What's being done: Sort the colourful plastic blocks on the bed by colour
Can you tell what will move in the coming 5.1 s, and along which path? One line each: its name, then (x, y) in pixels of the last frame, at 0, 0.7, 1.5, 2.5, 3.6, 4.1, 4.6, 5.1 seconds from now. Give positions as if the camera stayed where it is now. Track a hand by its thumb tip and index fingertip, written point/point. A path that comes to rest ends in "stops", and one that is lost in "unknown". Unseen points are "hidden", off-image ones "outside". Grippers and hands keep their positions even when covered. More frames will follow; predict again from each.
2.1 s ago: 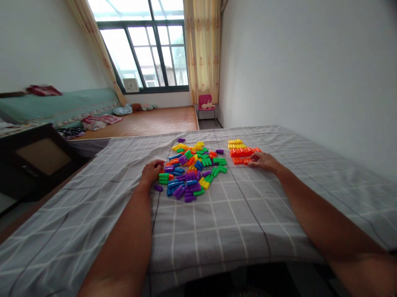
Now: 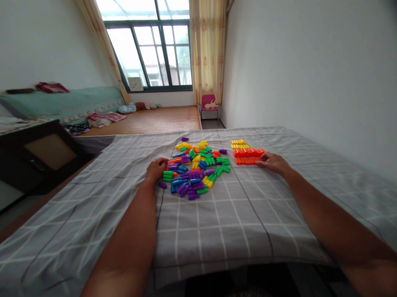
orange block: hidden (192, 171) (234, 152) hidden (267, 160) stops
green block: hidden hidden hidden (190, 150) (190, 150) (188, 152) (222, 139) (270, 144)
right hand: (257, 162)/(261, 160) (196, 174)/(190, 169) (232, 151)/(232, 150) (245, 151)/(244, 150) (210, 166)/(210, 164) (196, 154)/(189, 149) (220, 142)/(224, 140) (270, 147)/(269, 144)

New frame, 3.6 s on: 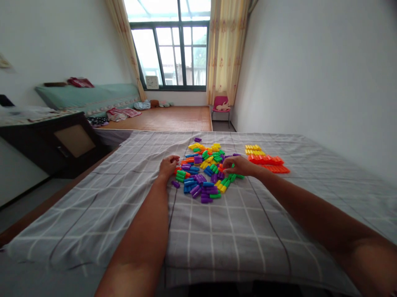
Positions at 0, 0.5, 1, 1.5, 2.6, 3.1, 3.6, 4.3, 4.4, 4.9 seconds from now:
green block: (206, 154) (206, 153) (241, 143) (290, 152) (289, 156) stops
green three-stud block: (181, 176) (181, 176) (181, 176) (181, 176) (181, 176) (181, 176) (181, 176) (189, 175) (194, 172) (244, 143)
right hand: (225, 170)/(224, 167) (210, 155)/(203, 150) (236, 146)/(239, 144) (288, 156)/(287, 153) (284, 157)/(289, 154) (244, 156)/(241, 151) (211, 172)/(213, 168) (195, 174)/(192, 170) (199, 171)/(197, 167) (244, 144)/(244, 142)

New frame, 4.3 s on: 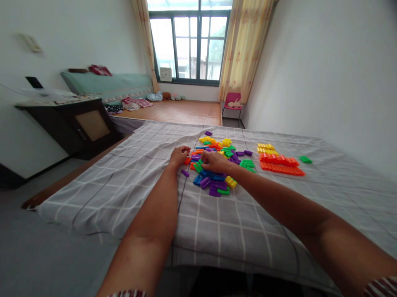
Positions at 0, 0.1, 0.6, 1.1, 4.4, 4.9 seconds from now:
green three-stud block: (198, 166) (203, 164) (257, 139) (317, 156) hidden (316, 159)
right hand: (204, 165)/(202, 161) (209, 163)/(207, 159) (258, 140)/(257, 138) (324, 158)/(325, 159) unknown

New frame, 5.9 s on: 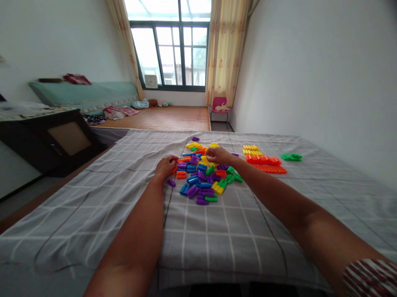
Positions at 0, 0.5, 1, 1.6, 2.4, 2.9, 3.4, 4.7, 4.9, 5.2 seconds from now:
yellow three-stud block: (207, 160) (238, 147) (250, 163) (245, 163) (233, 170) stops
yellow block: (214, 146) (214, 146) (214, 146) (214, 146) (213, 147) (230, 139) (252, 140) (242, 146) stops
yellow block: hidden hidden hidden (195, 144) (195, 144) (195, 144) (195, 144) (195, 144) (195, 145) (214, 144)
right hand: (208, 158)/(207, 156) (241, 150)/(240, 146) (250, 145)/(249, 144) (248, 165)/(242, 165) (214, 149)/(212, 144) (231, 141)/(229, 138) (252, 143)/(249, 140) (205, 145)/(202, 142) (199, 147)/(198, 144) (212, 142)/(212, 142)

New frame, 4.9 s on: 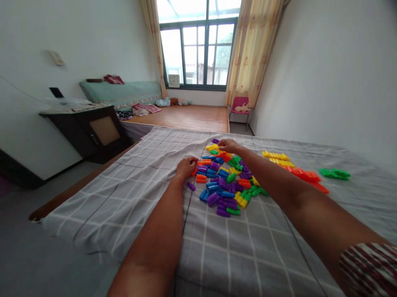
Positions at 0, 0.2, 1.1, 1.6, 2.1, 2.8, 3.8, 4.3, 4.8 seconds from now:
yellow block: (216, 148) (237, 148) (258, 148) (277, 152) stops
yellow block: (236, 149) (236, 149) (236, 149) (236, 149) (236, 149) (236, 149) (237, 150) (250, 154) (255, 153)
right hand: (220, 149)/(219, 146) (235, 146)/(234, 146) (257, 150)/(256, 146) (272, 151)/(278, 153) (272, 150)/(277, 153) (274, 156)/(272, 149) (236, 149)/(235, 145) (258, 153)/(248, 150) unknown

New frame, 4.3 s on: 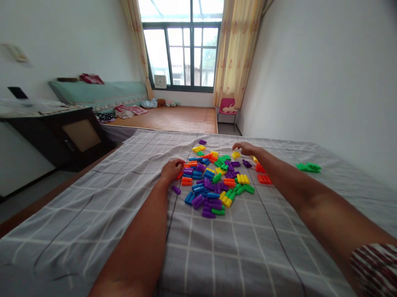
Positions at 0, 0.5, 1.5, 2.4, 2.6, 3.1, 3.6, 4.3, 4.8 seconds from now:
yellow block: (236, 154) (240, 153) (250, 151) stops
yellow block: (198, 148) (198, 148) (198, 148) (198, 148) (197, 150) (201, 149) (276, 147) (265, 152) (262, 151)

